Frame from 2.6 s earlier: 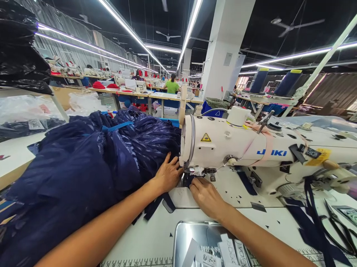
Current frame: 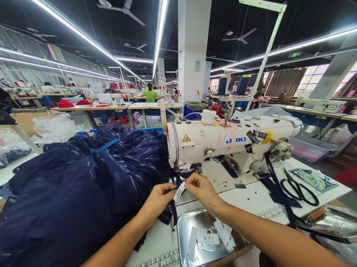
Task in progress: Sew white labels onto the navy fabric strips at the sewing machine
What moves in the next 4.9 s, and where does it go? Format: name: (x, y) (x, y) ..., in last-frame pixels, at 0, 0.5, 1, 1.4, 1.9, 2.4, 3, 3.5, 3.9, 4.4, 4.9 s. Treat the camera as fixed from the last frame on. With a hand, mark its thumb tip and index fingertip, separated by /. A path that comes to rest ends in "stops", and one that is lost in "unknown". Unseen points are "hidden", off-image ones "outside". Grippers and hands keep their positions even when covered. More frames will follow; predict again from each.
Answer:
narrow navy fabric strip: (173, 202) (174, 197) (176, 195) (173, 186) (178, 191) (177, 193) (179, 193) (179, 190) (179, 191) (180, 191) (178, 197)
small navy fabric tab: hidden hidden hidden hidden (224, 170) (188, 186) (183, 184) (185, 189) (185, 189) (184, 190) (181, 193)
left hand: (183, 189)/(181, 197) (185, 191)/(181, 196) (186, 192)/(180, 196) (181, 186)/(178, 189) (178, 195)/(175, 199) (177, 196)/(174, 201) (179, 195)/(175, 201) (180, 193)/(179, 196) (179, 194)/(180, 197) (180, 194)/(179, 198) (175, 203)/(177, 205)
right hand: (183, 185)/(188, 187) (184, 188)/(187, 188) (183, 190)/(185, 192) (221, 174)/(219, 174) (234, 176)/(230, 177) (198, 187)/(193, 190) (187, 188)/(188, 190) (186, 187)/(186, 192) (187, 187)/(186, 192) (187, 191)/(182, 194) (189, 196)/(184, 196)

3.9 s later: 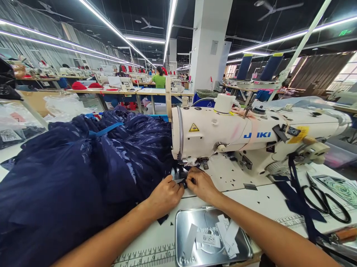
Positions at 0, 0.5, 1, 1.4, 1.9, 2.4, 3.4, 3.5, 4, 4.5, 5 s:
narrow navy fabric strip: (180, 184) (181, 184) (178, 190) (181, 177) (182, 176) (182, 174) (173, 171) (176, 173) (177, 173) (176, 173) (181, 171)
small navy fabric tab: (187, 182) (186, 184) (182, 186) (183, 175) (184, 174) (185, 173) (182, 172) (182, 172) (182, 173) (181, 173) (185, 172)
left hand: (180, 188)/(181, 190) (180, 188)/(180, 191) (175, 196)/(176, 198) (179, 190)/(184, 192) (177, 187)/(183, 190) (180, 186)/(185, 186) (162, 174)/(175, 168) (168, 175)/(178, 170) (174, 182)/(177, 180) (173, 184)/(177, 181) (179, 176)/(181, 176)
right hand: (189, 180)/(187, 186) (189, 185)/(183, 187) (191, 190)/(185, 189) (193, 181)/(186, 178) (195, 179)/(184, 174) (197, 176)/(185, 173) (187, 185)/(183, 177) (188, 183)/(183, 178) (190, 180)/(183, 177) stops

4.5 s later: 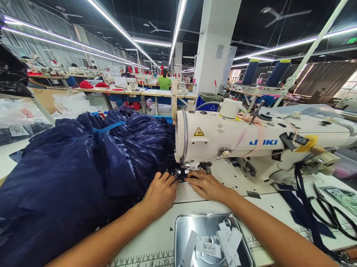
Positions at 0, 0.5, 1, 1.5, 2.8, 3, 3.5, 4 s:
left hand: (174, 187)/(178, 185) (180, 179)/(182, 179) (182, 182)/(182, 185) (171, 188)/(183, 184) (174, 176)/(178, 171) (175, 176)/(177, 172) (176, 174)/(178, 172) (176, 172)/(177, 171)
right hand: (192, 184)/(184, 182) (192, 183)/(184, 182) (192, 182)/(185, 182) (193, 183)/(185, 182) (195, 189)/(195, 185) (200, 185)/(196, 188) (198, 185)/(195, 190) (194, 185)/(192, 188)

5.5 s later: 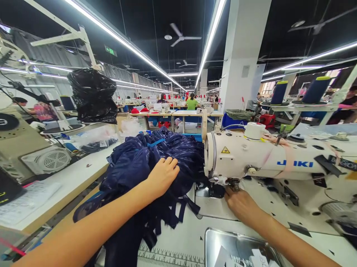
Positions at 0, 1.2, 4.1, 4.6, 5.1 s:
tied bundle of navy garments: (145, 178) (124, 197) (148, 170) stops
small navy fabric tab: (217, 191) (225, 188) stops
narrow navy fabric strip: hidden hidden (206, 205) (210, 212) (215, 203)
left hand: (170, 177)/(174, 174) (193, 257)/outside (199, 198)/(201, 202) (205, 200)/(203, 205) (219, 202)/(216, 205)
right hand: (234, 200)/(228, 202) (173, 168)/(177, 166) unknown

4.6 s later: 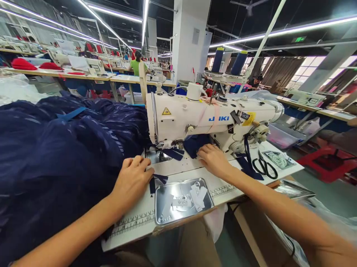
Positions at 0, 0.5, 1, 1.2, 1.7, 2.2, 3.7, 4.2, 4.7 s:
narrow navy fabric strip: (157, 179) (162, 169) (158, 168) (156, 166) (152, 167) (150, 165) (163, 165) (158, 167) (160, 172)
white printed label: hidden (198, 197) (193, 195) (192, 194) (166, 174) (154, 159) (160, 162) (159, 164) (158, 165)
small navy fabric tab: hidden hidden hidden hidden hidden hidden (184, 153) (168, 162) (167, 164)
left hand: (151, 171)/(150, 175) (166, 167)/(164, 171) (163, 167)/(163, 171) (162, 166)/(160, 170) (162, 163)/(160, 166) (160, 161)/(159, 162) (162, 167)/(159, 172) (158, 169)/(154, 174) (158, 172)/(157, 176)
right hand: (201, 160)/(198, 157) (202, 201)/(197, 198) (197, 203)/(202, 206) (198, 200)/(201, 205) (169, 166)/(170, 167) (158, 157)/(159, 159) (186, 157)/(185, 162) (170, 166)/(171, 169) (166, 165)/(166, 167)

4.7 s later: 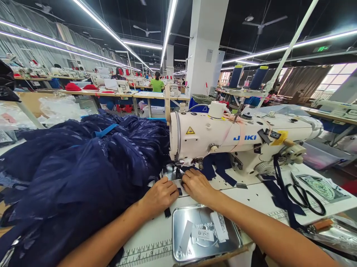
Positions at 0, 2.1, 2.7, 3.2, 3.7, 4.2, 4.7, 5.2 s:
narrow navy fabric strip: (179, 191) (180, 189) (179, 185) (179, 185) (178, 178) (179, 175) (179, 173) (176, 176)
small navy fabric tab: (185, 182) (184, 185) (184, 183) (182, 183) (180, 175) stops
left hand: (178, 191)/(176, 195) (178, 191)/(177, 198) (177, 190)/(176, 195) (178, 191)/(176, 196) (177, 190)/(179, 193) (178, 186)/(181, 190) (179, 183)/(182, 186) (170, 182)/(173, 181)
right hand: (184, 182)/(184, 185) (185, 182)/(187, 186) (185, 182)/(187, 187) (185, 189)/(181, 192) (190, 181)/(181, 180) (190, 178)/(180, 177) (188, 175)/(179, 174) (188, 177)/(182, 174)

